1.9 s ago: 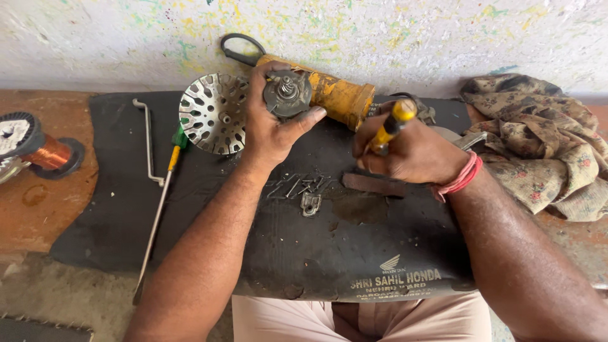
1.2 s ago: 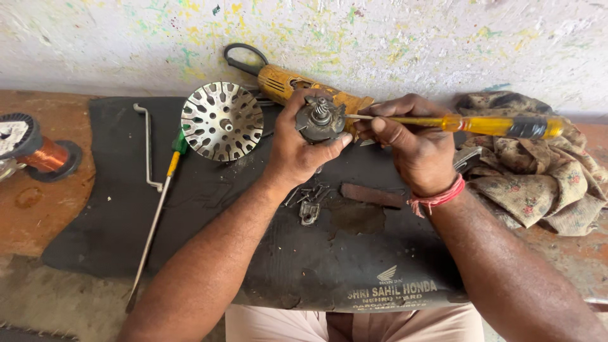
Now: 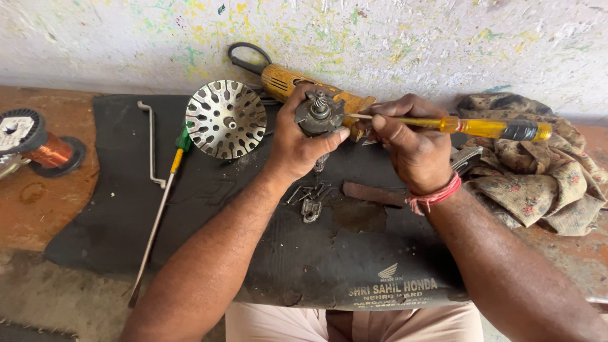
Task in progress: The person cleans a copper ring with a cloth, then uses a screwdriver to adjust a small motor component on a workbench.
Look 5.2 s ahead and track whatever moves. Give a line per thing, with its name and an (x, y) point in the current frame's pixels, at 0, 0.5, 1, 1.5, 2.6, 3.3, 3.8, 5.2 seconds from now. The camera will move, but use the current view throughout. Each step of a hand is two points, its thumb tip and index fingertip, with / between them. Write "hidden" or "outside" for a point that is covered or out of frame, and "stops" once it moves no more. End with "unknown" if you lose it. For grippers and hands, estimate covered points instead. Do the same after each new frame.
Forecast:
motor armature with round plate and pinion gear: (319, 117) (320, 117) (327, 122) (328, 122) (342, 134) (338, 129) stops
yellow-handled screwdriver with black tape: (449, 124) (451, 135) (455, 132) (451, 127) (469, 115) (435, 172) (442, 162) (435, 172)
left hand: (344, 135)/(328, 101) (345, 136)/(328, 102) (352, 143)/(335, 102) (353, 144)/(334, 99) (362, 161)/(352, 110) (366, 155)/(350, 109) (361, 145)/(345, 101) (367, 138)/(331, 101)
right hand: (379, 120)/(380, 117) (378, 124)/(381, 122) (379, 127)/(380, 125) (376, 127)/(379, 125) (377, 137)/(382, 134) (357, 144)/(362, 140) stops

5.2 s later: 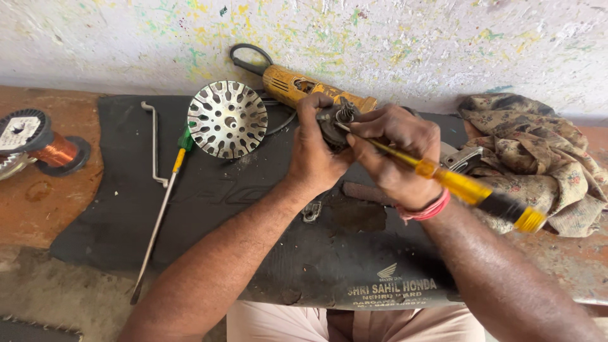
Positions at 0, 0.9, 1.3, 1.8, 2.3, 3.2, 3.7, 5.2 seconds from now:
motor armature with round plate and pinion gear: (337, 126) (335, 129) (335, 130) (333, 128) (331, 126) (330, 125) (334, 124) (325, 119)
yellow-handled screwdriver with black tape: (433, 172) (438, 165) (459, 142) (456, 146) (423, 179) (427, 175) (455, 150) (466, 124)
left hand: (366, 139)/(330, 102) (364, 143)/(326, 102) (368, 147)/(332, 100) (367, 144)/(318, 94) (358, 138)/(327, 100) (358, 133)/(317, 100) (359, 142)/(329, 97) (358, 153)/(305, 74)
right hand: (354, 142)/(360, 136) (353, 145)/(356, 140) (366, 146)/(369, 137) (356, 147)/(362, 139) (348, 141)/(354, 137) (345, 144)/(352, 140) (360, 142)/(365, 132) (383, 147)/(378, 142)

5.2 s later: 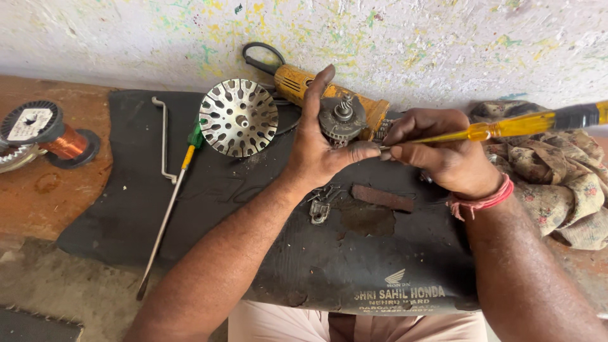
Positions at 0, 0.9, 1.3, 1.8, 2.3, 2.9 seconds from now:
motor armature with round plate and pinion gear: (342, 120) (355, 129) (357, 132) (350, 129) (338, 123) (332, 116)
yellow-handled screwdriver with black tape: (487, 131) (487, 133) (488, 141) (485, 152) (451, 167) (491, 161)
left hand: (374, 156)/(325, 74) (362, 144)/(352, 101) (366, 144)/(358, 103) (364, 136)/(342, 105) (354, 129)/(325, 102) (352, 124)/(321, 97)
right hand: (400, 151)/(395, 145) (397, 129)/(399, 122) (388, 143)/(399, 140) (387, 136)/(397, 133) (376, 133)/(382, 131) (396, 130)/(404, 134)

